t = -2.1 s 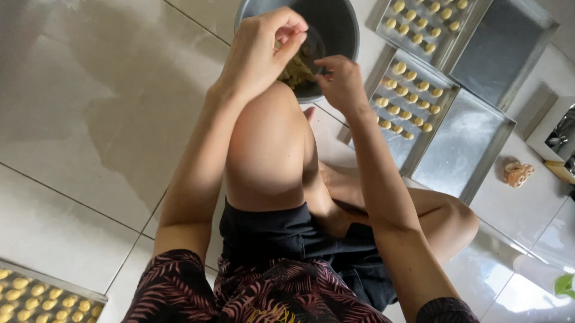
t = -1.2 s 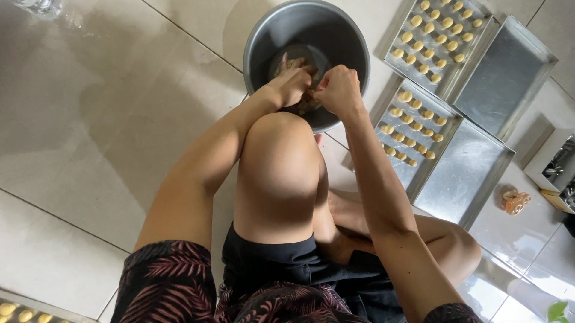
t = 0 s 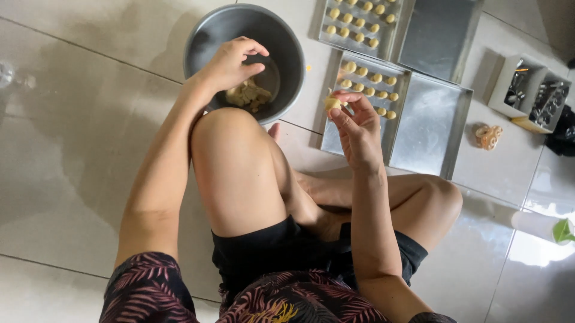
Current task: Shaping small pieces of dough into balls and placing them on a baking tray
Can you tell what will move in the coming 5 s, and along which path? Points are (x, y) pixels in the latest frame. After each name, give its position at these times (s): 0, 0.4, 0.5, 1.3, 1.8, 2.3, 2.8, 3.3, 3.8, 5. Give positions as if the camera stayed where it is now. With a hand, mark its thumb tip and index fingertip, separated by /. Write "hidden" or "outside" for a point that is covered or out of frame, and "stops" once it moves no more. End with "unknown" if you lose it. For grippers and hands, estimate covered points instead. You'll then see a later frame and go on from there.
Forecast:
small dough ball: (332, 105) (366, 125) (372, 129) (357, 124) (360, 126) (360, 134) (385, 130) (393, 124) (363, 129) (389, 142)
left hand: (260, 70)/(265, 56) (363, 123)/(373, 112) (372, 132)/(375, 118) (354, 129)/(353, 117) (362, 130)/(361, 120) (357, 137)/(357, 125) (364, 149)/(365, 143) (253, 79)/(253, 70) (372, 135)/(376, 119) (389, 147)/(386, 145)
right hand: (333, 113)/(340, 101) (363, 129)/(375, 117) (370, 129)/(376, 124) (359, 131)/(362, 125) (354, 134)/(359, 125) (354, 138)/(362, 131) (386, 129)/(388, 134) (398, 131)/(400, 130) (363, 134)/(370, 130) (381, 153)/(383, 143)

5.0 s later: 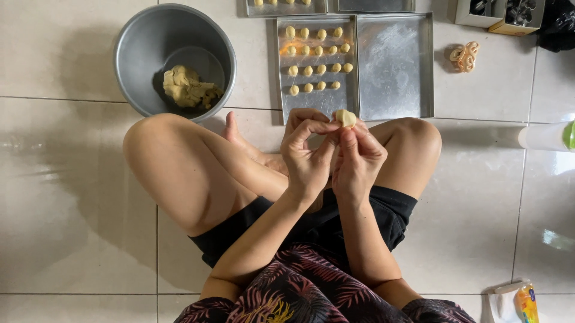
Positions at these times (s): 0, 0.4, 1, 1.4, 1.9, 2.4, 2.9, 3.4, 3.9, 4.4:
small dough ball: (345, 118) (342, 120) (328, 120) (333, 131) (330, 129) (327, 127) (322, 131) (317, 134) (262, 136) (222, 134)
left hand: (344, 123)/(339, 123) (339, 119)/(342, 105) (324, 120)/(325, 110) (333, 129)/(332, 116) (328, 129)/(330, 118) (323, 125)/(324, 116) (334, 136)/(332, 128) (331, 143)/(327, 130) (271, 134)/(272, 129) (220, 133)/(233, 106)
right hand: (342, 130)/(342, 119) (341, 123)/(346, 112) (326, 127)/(330, 115) (337, 124)/(337, 125) (331, 128)/(330, 124) (326, 130)/(329, 118) (337, 131)/(336, 132) (326, 138)/(332, 136) (371, 82)/(376, 81) (259, 82)/(250, 63)

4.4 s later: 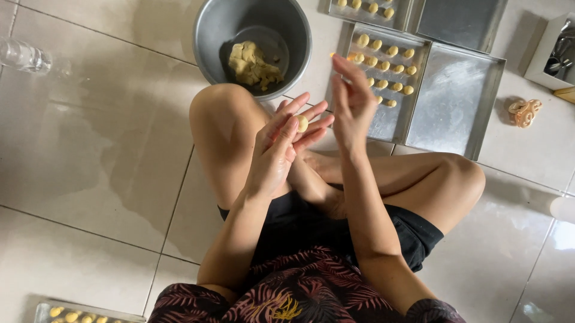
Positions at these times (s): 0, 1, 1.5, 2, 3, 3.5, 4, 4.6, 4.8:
small dough ball: (301, 123) (340, 157) (357, 172) (375, 163) (407, 112) (346, 114) (346, 107) stops
left hand: (294, 121)/(308, 97) (343, 131)/(403, 132) (354, 111)/(407, 109) (354, 113)/(421, 114) (259, 91)/(319, 59) (253, 89)/(311, 60) (187, 28)/(171, 40) (258, 70)/(272, 52) (259, 66)/(267, 59)
right hand: (335, 79)/(335, 59) (292, 232)/(295, 152) (504, 204)/(459, 119) (365, 175)/(375, 167) (412, 112)/(411, 108) (347, 119)/(344, 112) (364, 87)/(365, 69) (279, 61)/(277, 58) (276, 57)/(275, 56)

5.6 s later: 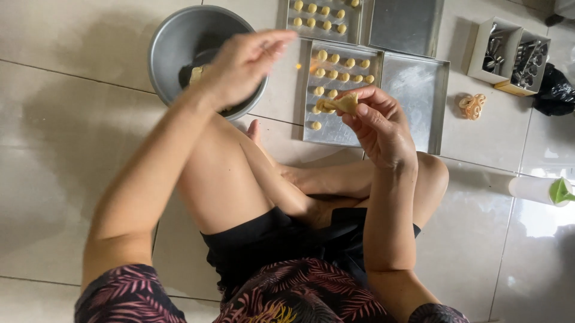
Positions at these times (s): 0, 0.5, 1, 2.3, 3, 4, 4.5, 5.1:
small dough ball: (344, 104) (356, 123) (365, 122) (378, 133) (379, 152) (373, 161) stops
left hand: (271, 53)/(294, 40) (305, 97)/(312, 96) (253, 78)/(254, 68) (375, 137)/(374, 127) (386, 155)/(388, 139) (375, 156)/(376, 143) (376, 163)/(375, 149) (372, 160)/(370, 147)
right hand: (358, 105)/(351, 95) (354, 126)/(360, 117) (372, 124)/(377, 119) (377, 142)/(384, 137) (381, 153)/(384, 149) (373, 158)/(376, 150) (374, 162)/(377, 157) (368, 162)/(373, 152)

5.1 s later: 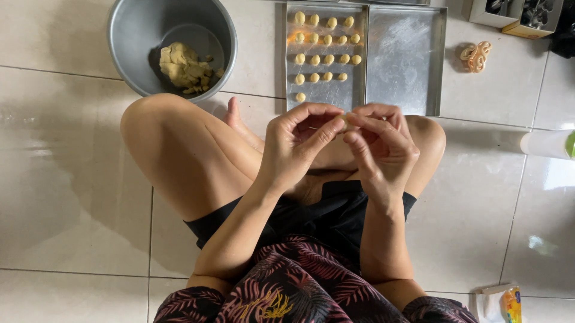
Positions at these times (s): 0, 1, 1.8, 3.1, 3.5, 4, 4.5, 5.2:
small dough ball: (346, 122) (341, 118) (333, 124) (297, 108) (321, 127) (323, 126) (325, 124) (324, 135)
left hand: (346, 125)/(344, 112) (342, 124)/(341, 110) (345, 130)/(342, 116) (288, 112)/(294, 70) (306, 76)/(358, 55) (281, 89)/(349, 57) (293, 80)/(349, 58) (269, 82)/(338, 48)
right hand: (344, 129)/(349, 117) (337, 130)/(347, 116) (338, 127)/(344, 122) (313, 107)/(313, 89) (351, 148)/(359, 95) (296, 197)/(302, 97) (346, 135)/(341, 109) (324, 145)/(331, 127)

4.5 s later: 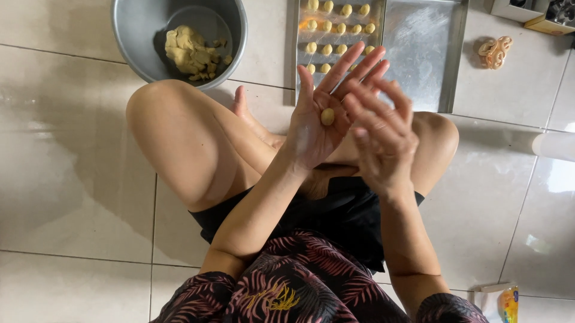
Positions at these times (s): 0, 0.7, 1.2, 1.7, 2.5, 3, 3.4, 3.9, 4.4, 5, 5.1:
small dough ball: (328, 117) (326, 128) (351, 82) (328, 88) hidden hidden hidden (331, 88) stops
small dough ball: hidden hidden hidden hidden hidden hidden (282, 51) (351, 110) (362, 107) (377, 106) (385, 111)
left hand: (297, 68)/(357, 48) (271, 70)/(346, 36) (204, 63)/(267, 15) (137, 57)/(192, 2) (67, 61)/outside (70, 58)/outside (278, 63)/(275, 45) (347, 114)/(347, 100) (356, 117)/(355, 104) (367, 137)/(384, 121) (367, 144)/(385, 130)
right hand: (350, 129)/(345, 102) (326, 138)/(334, 120) (348, 86)/(352, 78) (330, 93)/(328, 82) (223, 53)/(228, 50) (236, 31)/(234, 30) (283, 53)/(286, 47) (351, 111)/(363, 101) (359, 121)/(360, 119) (376, 121)/(380, 109) (385, 119)/(389, 111)

